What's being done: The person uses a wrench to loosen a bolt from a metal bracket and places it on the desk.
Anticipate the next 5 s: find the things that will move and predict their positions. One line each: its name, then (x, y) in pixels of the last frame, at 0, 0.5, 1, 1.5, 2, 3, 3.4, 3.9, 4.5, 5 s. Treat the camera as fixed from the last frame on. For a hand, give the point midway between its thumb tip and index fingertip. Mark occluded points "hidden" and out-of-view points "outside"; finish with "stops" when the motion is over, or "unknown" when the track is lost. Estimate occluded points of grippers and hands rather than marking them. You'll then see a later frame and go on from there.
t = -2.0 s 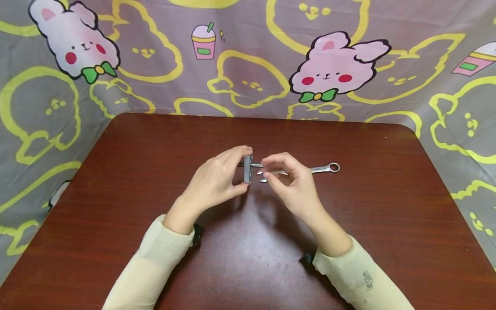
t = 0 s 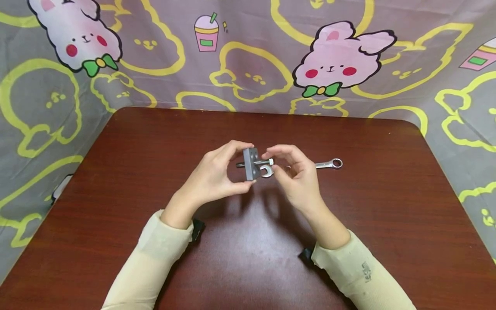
right hand: (270, 158) (276, 161) (276, 160) (269, 161) (269, 158) (270, 167) (274, 168) (276, 164) (270, 156) (270, 162)

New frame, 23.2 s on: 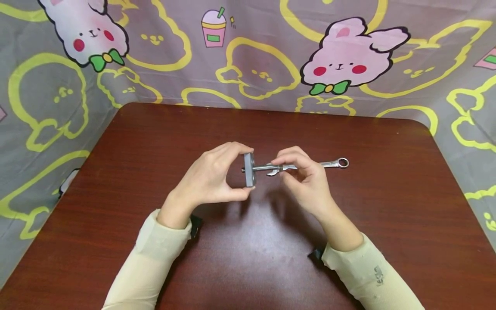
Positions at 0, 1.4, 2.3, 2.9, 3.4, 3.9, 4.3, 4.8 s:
right hand: (277, 169) (280, 163) (284, 163) (278, 170) (277, 162) (276, 163) (280, 162) (285, 159)

